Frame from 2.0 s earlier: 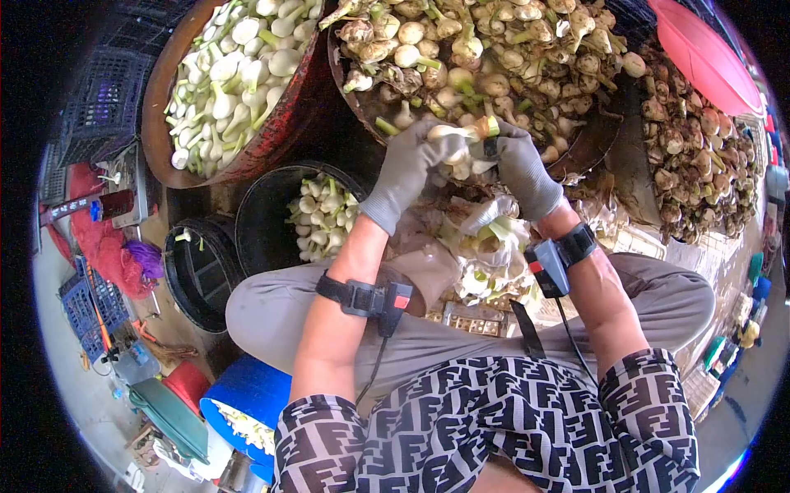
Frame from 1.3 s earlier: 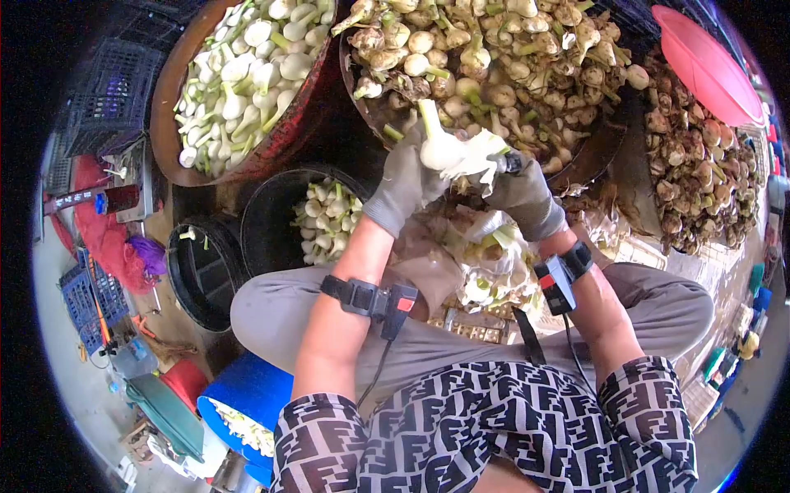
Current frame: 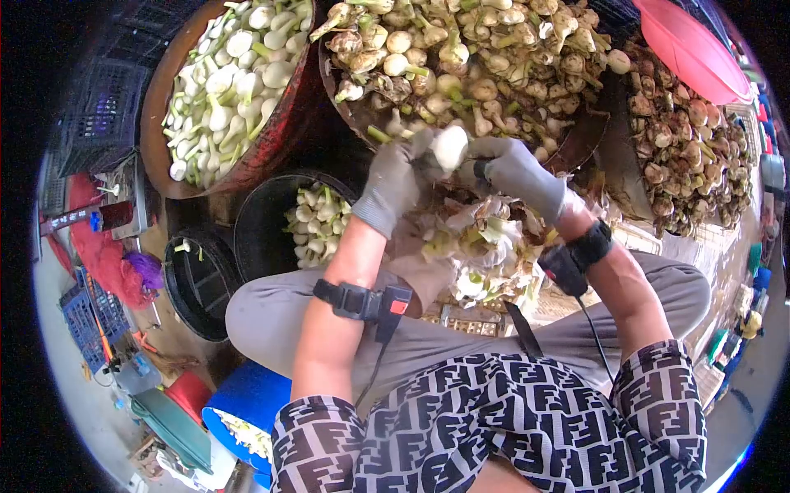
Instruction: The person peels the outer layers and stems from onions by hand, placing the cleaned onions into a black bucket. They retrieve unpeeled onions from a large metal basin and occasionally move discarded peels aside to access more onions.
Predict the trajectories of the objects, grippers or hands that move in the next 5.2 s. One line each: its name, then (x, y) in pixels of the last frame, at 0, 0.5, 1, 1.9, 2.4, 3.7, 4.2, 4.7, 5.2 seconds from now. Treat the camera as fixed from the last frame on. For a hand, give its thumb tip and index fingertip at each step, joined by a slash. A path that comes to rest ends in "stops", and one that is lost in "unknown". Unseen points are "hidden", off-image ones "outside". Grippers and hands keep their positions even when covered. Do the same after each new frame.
small dark peeling knife: (479, 171) (485, 152) (493, 132) (468, 153) (484, 153) hidden (481, 134) (474, 146) (474, 147)
left hand: (426, 130)/(436, 128) (333, 84)/(367, 74) (449, 158)/(438, 118) (420, 121)/(438, 131) (396, 120)/(409, 120) (417, 151)/(398, 139) (445, 157)/(426, 113) (460, 164)/(440, 116) (455, 159)/(438, 122)
right hand: (474, 168)/(471, 163) (473, 147)/(469, 144) (469, 121)/(460, 121) (459, 147)/(453, 134) (465, 172)/(458, 156) (459, 156)/(456, 154) (470, 139)/(473, 140) (464, 132)/(457, 136) (462, 140)/(458, 138)

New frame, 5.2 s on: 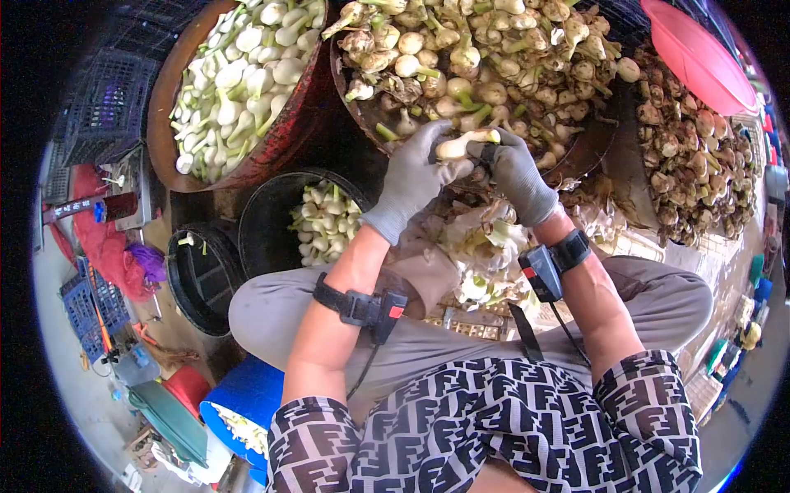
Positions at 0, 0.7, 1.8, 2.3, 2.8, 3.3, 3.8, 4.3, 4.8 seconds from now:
onion with green stem: (454, 148) (438, 144) (342, 196) hidden hidden hidden hidden hidden hidden
small dark peeling knife: (484, 152) (493, 157) (524, 249) (526, 219) (527, 180) (527, 136) (488, 148) (476, 167) (488, 172)
left hand: (466, 162)/(449, 125) (421, 125)/(435, 141) (353, 192)/(357, 155) (390, 159)/(375, 133) (404, 154)/(385, 120) (462, 169)/(450, 124) (448, 169)/(462, 127) (429, 126)/(445, 139) (431, 131)/(422, 129)
right hand: (473, 144)/(468, 142) (477, 169)/(467, 155) (522, 259)/(516, 243) (496, 171)/(488, 171) (486, 164)/(491, 161) (501, 137)/(483, 136) (475, 152)/(470, 152) (469, 161)/(465, 146) (471, 172)/(462, 160)

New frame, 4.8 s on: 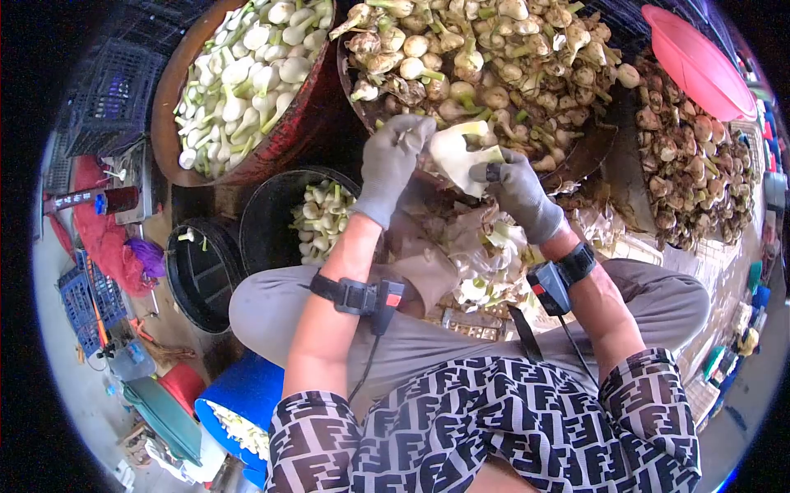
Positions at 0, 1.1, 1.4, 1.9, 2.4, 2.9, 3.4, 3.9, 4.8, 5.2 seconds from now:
onion with green stem: (448, 145) (458, 154) (465, 161) (461, 146) (357, 150) hidden hidden hidden hidden hidden
onion with green stem: hidden hidden hidden hidden hidden (467, 147) (461, 153) (446, 159) (438, 148) (457, 163)
small dark peeling knife: (490, 171) (479, 156) (491, 155) (490, 178) (494, 159) (498, 144) (486, 153) (483, 171) (542, 152) (476, 157)
left hand: (436, 130)/(427, 128) (445, 146)/(451, 132) (453, 149)/(458, 140) (434, 133)/(446, 127) (382, 164)/(365, 142) (462, 162)/(451, 109) (465, 173)/(460, 124) (428, 122)/(454, 141) (419, 125)/(425, 122) (448, 151)/(442, 143)
right hand: (474, 171)/(465, 159) (478, 157)/(474, 144) (492, 162)/(498, 150) (471, 182)/(469, 186) (513, 164)/(512, 163) (488, 143)/(481, 131) (475, 141)/(473, 148) (475, 165)/(470, 160) (521, 170)/(516, 159) (475, 158)/(470, 141)

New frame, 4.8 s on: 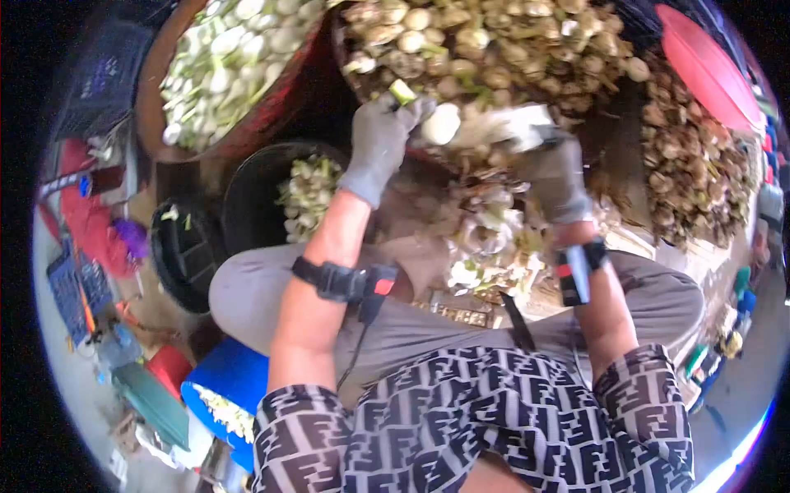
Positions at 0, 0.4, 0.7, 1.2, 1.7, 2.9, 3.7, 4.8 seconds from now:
onion with green stem: (438, 123) (456, 141) (463, 150) hidden hidden hidden hidden hidden
onion with green stem: hidden hidden hidden hidden (470, 123) (449, 105) (453, 136) hidden
small dark peeling knife: (547, 136) (478, 136) (490, 142) hidden hidden (491, 138) (560, 144) hidden
left hand: (419, 98)/(425, 95) (447, 127)/(441, 118) (464, 136)/(457, 132) (307, 49)/(351, 40) (399, 49)/(404, 48) (436, 91)/(453, 107) (449, 113)/(448, 110) (449, 90)/(423, 57)
right hand: (524, 153)/(518, 141) (477, 137)/(473, 118) (490, 146)/(494, 132) (506, 117)/(497, 109) (485, 115)/(481, 113) (477, 129)/(476, 115) (516, 150)/(520, 134) (488, 95)/(481, 87)

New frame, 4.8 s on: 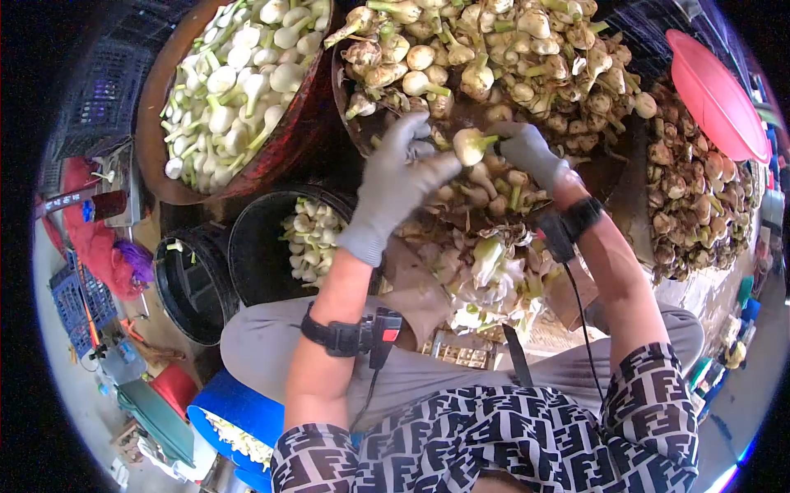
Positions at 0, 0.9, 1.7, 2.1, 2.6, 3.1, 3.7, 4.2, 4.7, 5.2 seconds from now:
onion with green stem: (469, 147) (469, 192) (449, 173) (447, 184) (445, 185) (472, 211) hidden hidden hidden hidden
onion with green stem: hidden hidden hidden hidden hidden hidden hidden hidden (473, 160) (474, 198)
small dark peeling knife: hidden (500, 191) (489, 202) (515, 212) (504, 207) (494, 203) hidden hidden (496, 168) (496, 192)
left hand: (453, 162)/(426, 118) (474, 216)/(463, 166) (459, 174)/(455, 169) (414, 145)/(432, 151) (420, 163)/(426, 159) (473, 191)/(465, 183) (278, 129)/(308, 119) (359, 113)/(380, 106) (473, 166)/(448, 154) (480, 219)/(466, 146)
right hand: (494, 146)/(487, 136) (487, 181)/(484, 185) (475, 198)/(478, 179) (493, 217)/(484, 202) (582, 212)/(577, 194) (494, 206)/(499, 194) (527, 227)/(517, 214) (479, 139)/(475, 130) (477, 165)/(475, 138) (481, 183)/(477, 183)

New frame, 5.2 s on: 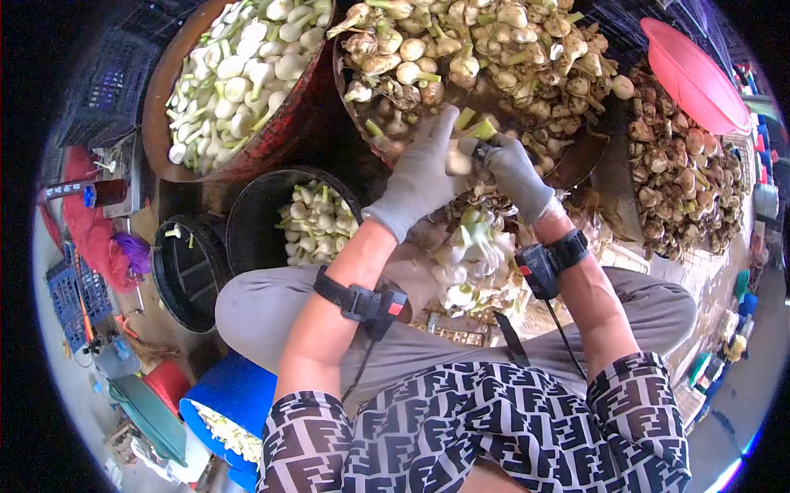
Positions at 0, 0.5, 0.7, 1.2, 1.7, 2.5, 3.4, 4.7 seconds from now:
onion with green stem: (460, 157) (452, 158) (452, 157) (436, 149) (454, 176) (433, 141) hidden hidden
small dark peeling knife: (480, 152) (488, 161) (487, 172) (500, 177) (536, 195) (516, 207) hidden (481, 164)
left hand: (467, 177)/(451, 110) (468, 181)/(446, 131) (440, 131)/(452, 134) (418, 121)/(441, 133) (450, 150)/(447, 146) (406, 118)/(437, 119) (418, 155)/(400, 142) (450, 178)/(441, 133)
right hand: (466, 142)/(462, 146) (479, 170)/(473, 162) (478, 168)/(473, 157) (477, 178)/(471, 167) (519, 201)/(512, 193) (500, 200)/(507, 167) (476, 119)/(463, 107) (469, 155)/(461, 148)

